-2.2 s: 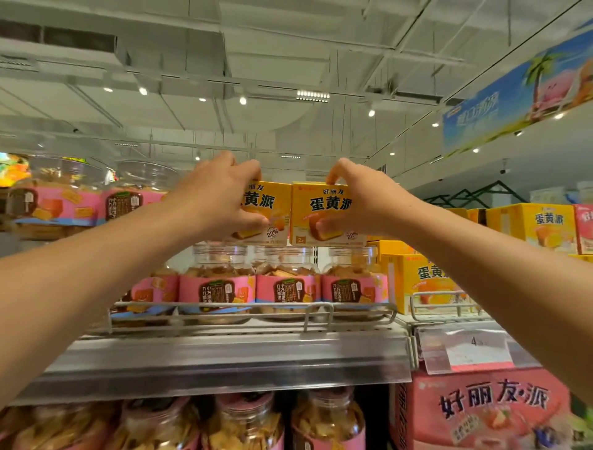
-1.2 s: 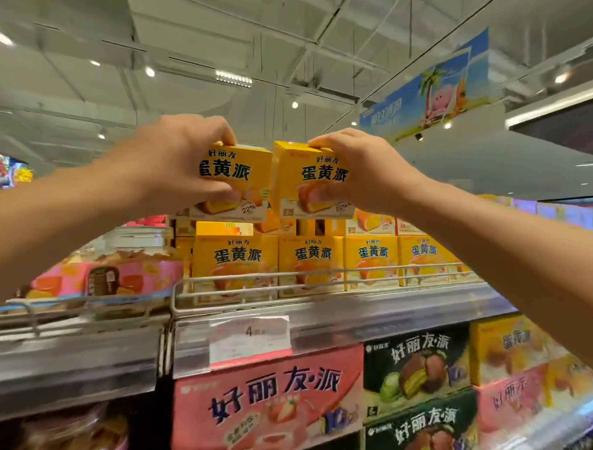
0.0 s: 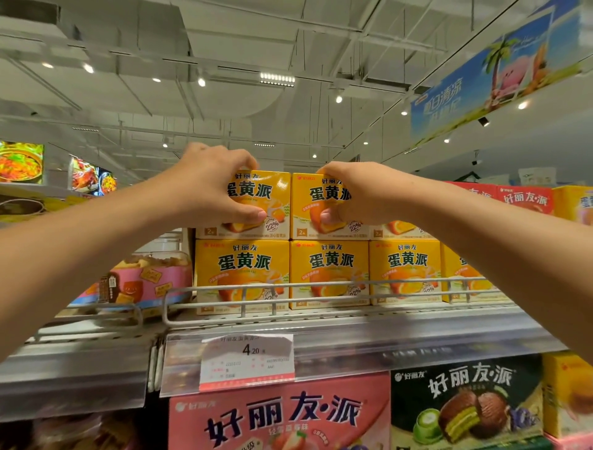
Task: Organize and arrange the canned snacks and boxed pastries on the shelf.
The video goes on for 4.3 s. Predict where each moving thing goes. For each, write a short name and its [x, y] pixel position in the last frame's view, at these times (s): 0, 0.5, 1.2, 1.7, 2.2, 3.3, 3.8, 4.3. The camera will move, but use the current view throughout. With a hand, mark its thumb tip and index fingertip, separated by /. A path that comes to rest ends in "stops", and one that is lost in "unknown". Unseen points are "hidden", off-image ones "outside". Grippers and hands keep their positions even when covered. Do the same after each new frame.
small red chocolate pie box: [474, 193] [474, 193] [474, 193] [474, 193] [474, 193] outside outside outside
left hand: [267, 216]/[259, 164] [419, 332]/[420, 265] [525, 327]/[462, 280] [531, 331]/[469, 287] [532, 220]/[491, 174] outside outside outside
right hand: [319, 217]/[317, 176] [436, 284]/[425, 253] [575, 306]/[544, 272] [577, 291]/[553, 268] [578, 288]/[553, 276] outside outside outside

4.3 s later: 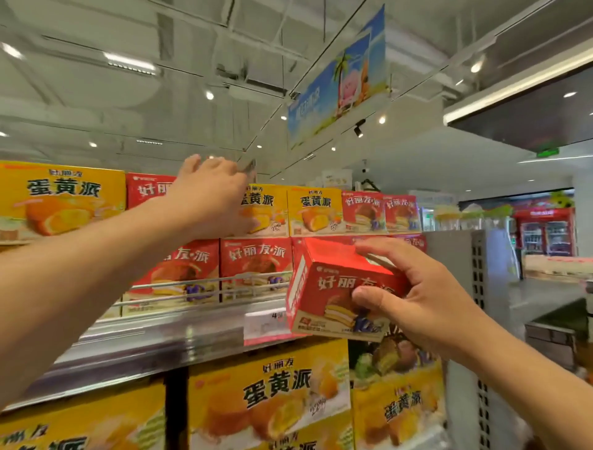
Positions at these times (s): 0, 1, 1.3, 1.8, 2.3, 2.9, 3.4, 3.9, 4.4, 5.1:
small red chocolate pie box: [345, 290] [260, 158] [253, 170] [256, 209] stops
small yellow egg-yolk pie box: [260, 211] [83, 159] [70, 176] [110, 210] [127, 214] [191, 221] [187, 221] hidden hidden hidden
small yellow egg-yolk pie box: [315, 211] [315, 211] [315, 211] [315, 211] [315, 211] [317, 207] [326, 207] outside outside outside
left hand: [262, 222]/[245, 180] [85, 181]/[77, 91] [63, 199]/[62, 113] [102, 234]/[109, 162] [121, 238]/[127, 168] [186, 241]/[190, 177] [179, 239]/[184, 174] unknown
right hand: [360, 291]/[351, 242] [264, 147]/[256, 118] [254, 155]/[248, 132] [253, 195]/[247, 187] [264, 202]/[269, 164] [306, 222]/[302, 183] [311, 216]/[304, 172] outside outside outside

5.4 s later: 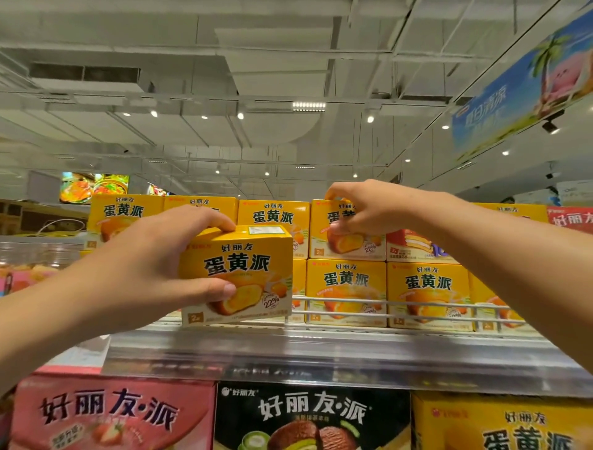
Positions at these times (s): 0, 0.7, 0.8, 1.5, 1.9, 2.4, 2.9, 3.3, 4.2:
small red chocolate pie box: [422, 241] [420, 233] [422, 233] [452, 205] outside outside outside outside outside
small yellow egg-yolk pie box: [237, 276] [279, 274] [293, 277] [294, 268] [425, 181] [424, 187] [406, 232] stops
left hand: [236, 300]/[241, 231] [282, 294]/[282, 229] [294, 299]/[299, 231] [290, 289]/[294, 218] [428, 196]/[426, 141] [434, 196]/[432, 158] [417, 240]/[410, 208] [441, 233]/[426, 183] outside
right hand: [327, 225]/[325, 199] [401, 229]/[396, 194] [404, 236]/[398, 199] [444, 217]/[440, 166] outside/[586, 270] outside outside outside outside

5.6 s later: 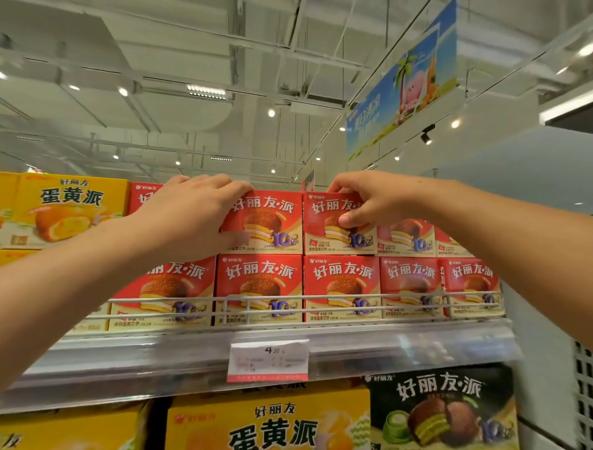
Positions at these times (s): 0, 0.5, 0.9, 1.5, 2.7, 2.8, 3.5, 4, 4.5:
dark green matcha pie box: [442, 410] [442, 410] [442, 410] [442, 410] [429, 396] [435, 396] outside outside outside
left hand: [259, 235]/[256, 177] [253, 218]/[244, 167] [241, 342]/[239, 297] outside/[275, 420] outside/[351, 366] outside/[353, 365] outside outside outside
right hand: [334, 220]/[327, 200] [330, 218]/[330, 166] [326, 349]/[318, 298] [371, 429]/[357, 384] [448, 445]/[437, 375] outside/[448, 389] outside outside outside/[13, 400]

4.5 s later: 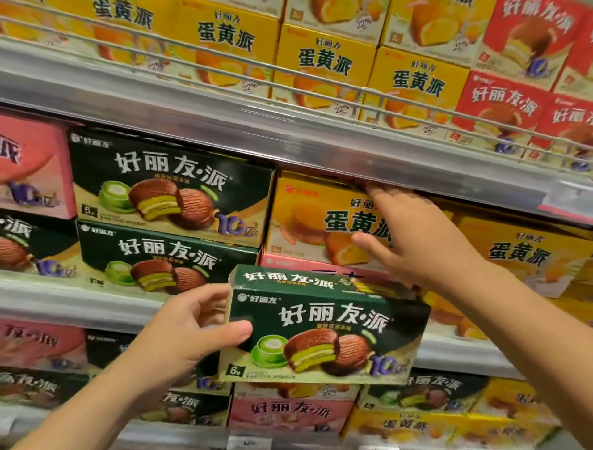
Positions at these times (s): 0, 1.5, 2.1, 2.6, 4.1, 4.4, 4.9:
dark green matcha pie box: [324, 327] outside outside [592, 409] outside outside [96, 369]
large yellow egg-yolk pie box: [352, 225] outside outside outside hidden hidden hidden
left hand: [249, 337]/[253, 297] [442, 449]/[415, 381] outside/[527, 383] [588, 421]/[521, 364] outside outside/[115, 445] outside
right hand: [350, 236]/[365, 184] outside outside outside outside/[429, 384] outside/[268, 365] [87, 371]/[129, 288]

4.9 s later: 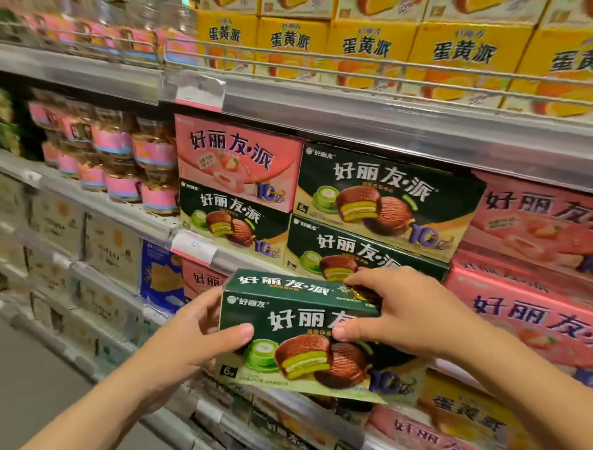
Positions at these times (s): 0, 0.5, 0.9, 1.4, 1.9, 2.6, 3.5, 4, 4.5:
dark green matcha pie box: [320, 336] [211, 268] [175, 260] [198, 275] [309, 321] [540, 416] [481, 379] [392, 357] [194, 256]
pink strawberry pie box: [237, 161] [237, 161] [236, 160] [233, 177] [326, 223] outside [551, 252] [581, 256] [581, 256]
left hand: [257, 335]/[254, 294] [147, 270]/[163, 239] [105, 264]/[152, 235] [134, 269]/[178, 246] unknown
right hand: [336, 337]/[335, 276] [213, 184]/[231, 137] [239, 177]/[250, 138] [235, 184]/[235, 137] [322, 226]/[371, 166] outside outside [407, 369]/[397, 306] [218, 263]/[235, 227]

